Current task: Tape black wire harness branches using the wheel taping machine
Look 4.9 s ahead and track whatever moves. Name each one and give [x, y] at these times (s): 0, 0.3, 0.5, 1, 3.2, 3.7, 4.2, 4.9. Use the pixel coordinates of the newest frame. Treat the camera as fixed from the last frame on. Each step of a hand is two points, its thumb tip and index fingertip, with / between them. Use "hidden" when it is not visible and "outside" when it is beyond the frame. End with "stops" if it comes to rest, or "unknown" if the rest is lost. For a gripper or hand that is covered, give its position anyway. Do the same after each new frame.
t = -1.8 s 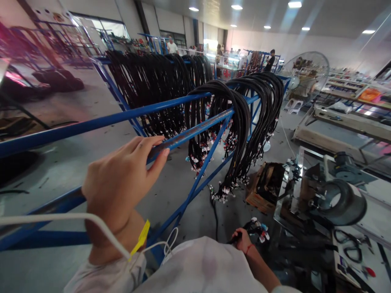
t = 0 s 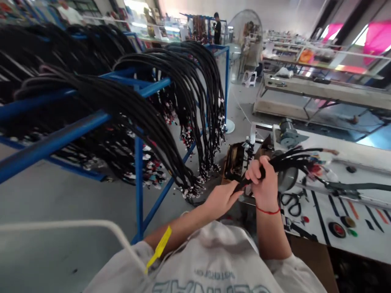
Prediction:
black wire harness with connectors: [247, 181] [266, 182] [244, 187] [263, 165] hidden hidden [284, 171] [251, 173]
gray metal clamp lever: [362, 187] [362, 187] [362, 187] [362, 187] [363, 184] [317, 179] [335, 174] [335, 174]
left hand: [243, 193]/[238, 196] [239, 189]/[226, 196] [227, 179]/[215, 183] [263, 158]/[257, 165] unknown
right hand: [270, 157]/[270, 165] [303, 164]/[289, 162] [259, 169]/[251, 174] [271, 162]/[270, 162] [342, 172]/[343, 181] [318, 175]/[315, 182] [339, 202]/[338, 198] [346, 235]/[347, 233]

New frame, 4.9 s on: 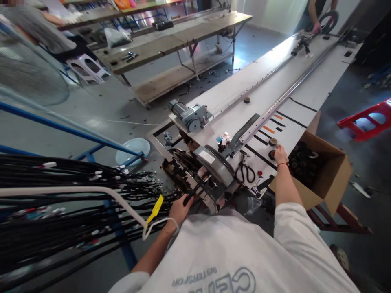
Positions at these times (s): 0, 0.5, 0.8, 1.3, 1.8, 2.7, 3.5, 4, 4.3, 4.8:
black wire harness with connectors: [199, 189] [198, 188] [205, 180] [201, 181] [196, 187] [196, 185] [196, 189] [195, 189] [197, 185] [198, 191]
left hand: [193, 197]/[192, 200] [189, 201]/[184, 205] [205, 177]/[202, 188] [197, 186]/[195, 196] [189, 194]/[189, 199] [192, 191]/[192, 198] [187, 199]/[187, 203] [187, 197]/[188, 202] [192, 188]/[194, 194] [195, 201]/[193, 203]
right hand: [278, 150]/[277, 146] [264, 164]/[280, 166] [261, 167]/[279, 171] stops

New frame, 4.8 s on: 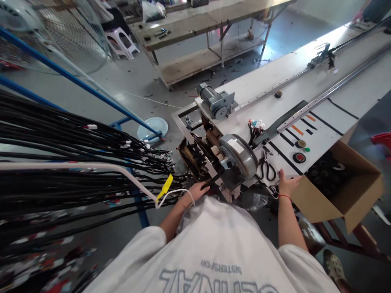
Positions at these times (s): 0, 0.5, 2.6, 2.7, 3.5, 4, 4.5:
black wire harness with connectors: [215, 177] [215, 177] hidden [218, 178] [222, 181] [228, 175] [227, 175]
right hand: [282, 168]/[300, 176] [287, 170]/[299, 174] [220, 186]/[220, 194] [222, 180]/[220, 181] [220, 182]/[222, 188] [225, 183]/[226, 186] [233, 187]/[232, 190]

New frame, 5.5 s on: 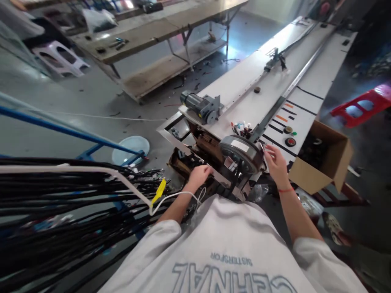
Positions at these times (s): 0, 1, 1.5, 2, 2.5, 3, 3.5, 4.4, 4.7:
black tape roll: hidden hidden hidden [317, 148] [238, 174] [235, 172] [241, 169] [240, 177] [232, 175]
right hand: [264, 153]/[263, 148] [309, 156]/[304, 154] unknown

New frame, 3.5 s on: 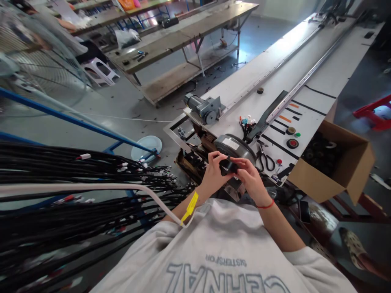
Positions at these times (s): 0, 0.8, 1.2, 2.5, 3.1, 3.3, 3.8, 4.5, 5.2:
black wire harness with connectors: [246, 133] [246, 133] [246, 133] [226, 168] [220, 162] [219, 161] [218, 168] [217, 175] [218, 171]
black tape roll: [227, 166] [234, 176] [225, 174] hidden hidden hidden hidden hidden hidden
left hand: [231, 170]/[226, 157] [234, 173]/[233, 172] [227, 165]/[229, 174] [227, 164]/[221, 168] [216, 159]/[217, 167] [216, 159]/[216, 167] [215, 171]/[217, 179] [215, 181]/[216, 188] [216, 178]/[215, 184]
right hand: [237, 169]/[234, 164] [237, 174]/[239, 180] [222, 168]/[221, 164] [229, 177]/[229, 178] [225, 166]/[225, 165] [223, 163]/[223, 164] [218, 161]/[220, 163] [279, 158]/[292, 163] [279, 158]/[292, 165]

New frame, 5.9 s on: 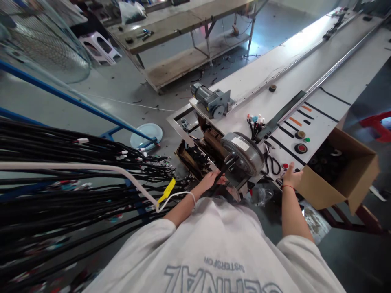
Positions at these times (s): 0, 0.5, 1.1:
black wire harness with connectors: [222, 172] [226, 164] [218, 175]
left hand: [221, 168]/[224, 175] [227, 161]/[226, 167] [212, 187]/[209, 189]

